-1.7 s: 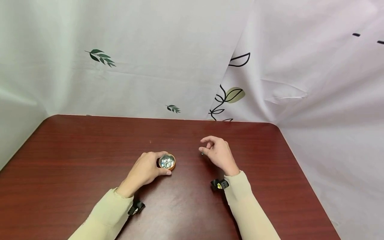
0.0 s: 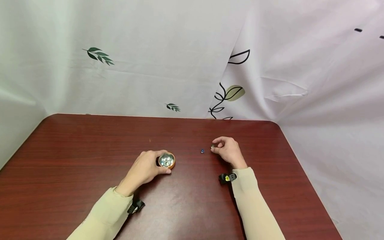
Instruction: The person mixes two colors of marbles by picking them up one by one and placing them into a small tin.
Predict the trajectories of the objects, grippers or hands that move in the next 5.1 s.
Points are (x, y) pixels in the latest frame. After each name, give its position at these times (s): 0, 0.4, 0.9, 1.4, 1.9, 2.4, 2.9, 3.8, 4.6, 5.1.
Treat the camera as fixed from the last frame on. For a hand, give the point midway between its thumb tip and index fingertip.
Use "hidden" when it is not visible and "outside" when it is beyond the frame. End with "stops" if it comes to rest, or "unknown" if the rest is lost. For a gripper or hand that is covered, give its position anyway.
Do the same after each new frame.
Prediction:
clear greenish marble: (212, 147) (212, 147) (212, 146) (212, 147) (212, 147) (211, 147) (207, 146) (187, 152) (174, 157) (171, 158)
right hand: (210, 147) (209, 148) (209, 148) (209, 149) (208, 149) (207, 150) (203, 150) (183, 155) (170, 160) (167, 162)

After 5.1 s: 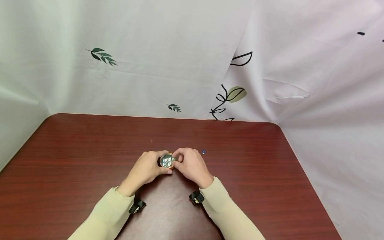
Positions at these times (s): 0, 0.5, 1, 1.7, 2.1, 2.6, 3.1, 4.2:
right hand: (169, 162) (168, 162) (169, 162) (170, 162) (172, 160) (180, 156) (189, 155) (198, 154)

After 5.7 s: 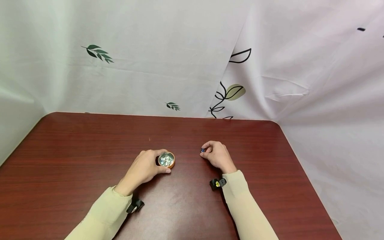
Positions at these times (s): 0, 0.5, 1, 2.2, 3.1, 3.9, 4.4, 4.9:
blue marble: (203, 151) (203, 151) (202, 150) (194, 152) (186, 155) (176, 156) (174, 157) (171, 158)
right hand: (199, 153) (199, 153) (199, 153) (191, 155) (182, 158) (172, 160) (170, 160) (167, 161)

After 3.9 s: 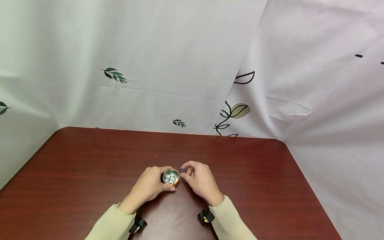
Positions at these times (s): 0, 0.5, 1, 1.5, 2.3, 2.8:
right hand: (178, 174) (176, 174) (173, 176) stops

